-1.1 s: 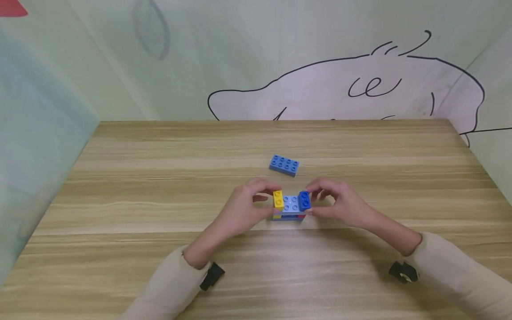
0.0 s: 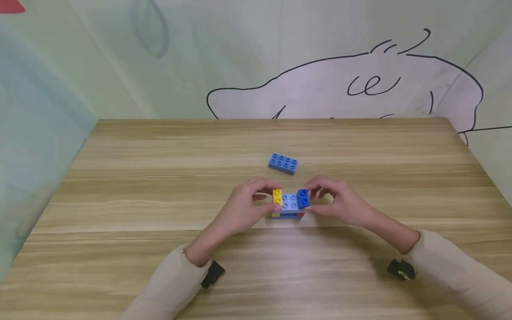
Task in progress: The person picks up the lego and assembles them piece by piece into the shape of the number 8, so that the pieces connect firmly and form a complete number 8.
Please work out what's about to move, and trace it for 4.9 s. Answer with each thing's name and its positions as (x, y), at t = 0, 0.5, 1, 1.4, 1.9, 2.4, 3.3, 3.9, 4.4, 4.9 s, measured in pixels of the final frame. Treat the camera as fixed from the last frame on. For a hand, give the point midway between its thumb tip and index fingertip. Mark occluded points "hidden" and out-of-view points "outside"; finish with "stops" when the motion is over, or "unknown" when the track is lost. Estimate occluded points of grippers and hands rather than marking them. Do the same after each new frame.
blue 2x4 lego brick: (282, 164) (282, 164) (282, 164) (282, 164) (282, 164) (282, 164) (283, 163) (291, 171) (295, 172) (290, 194)
right hand: (294, 200) (294, 200) (294, 200) (293, 199) (294, 200) (300, 176) (283, 166) (291, 172) (297, 174) (292, 194)

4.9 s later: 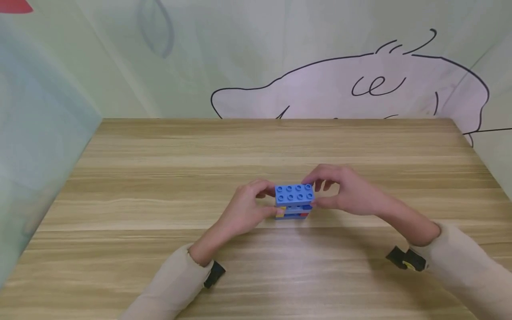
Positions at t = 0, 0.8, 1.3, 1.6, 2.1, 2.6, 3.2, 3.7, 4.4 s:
blue 2x4 lego brick: (294, 195) (296, 195) (297, 195) (296, 196) (297, 196) (296, 195) (297, 196) (296, 194) (290, 168)
multicolored lego assembly: (294, 211) (295, 211) (295, 212) (295, 212) (295, 212) (295, 211) (295, 212) (294, 211) (290, 191)
left hand: (272, 200) (275, 198) (276, 197) (276, 198) (276, 198) (275, 198) (275, 199) (274, 197) (266, 171)
right hand: (297, 194) (299, 195) (299, 195) (299, 196) (298, 196) (301, 197) (302, 198) (300, 195) (291, 169)

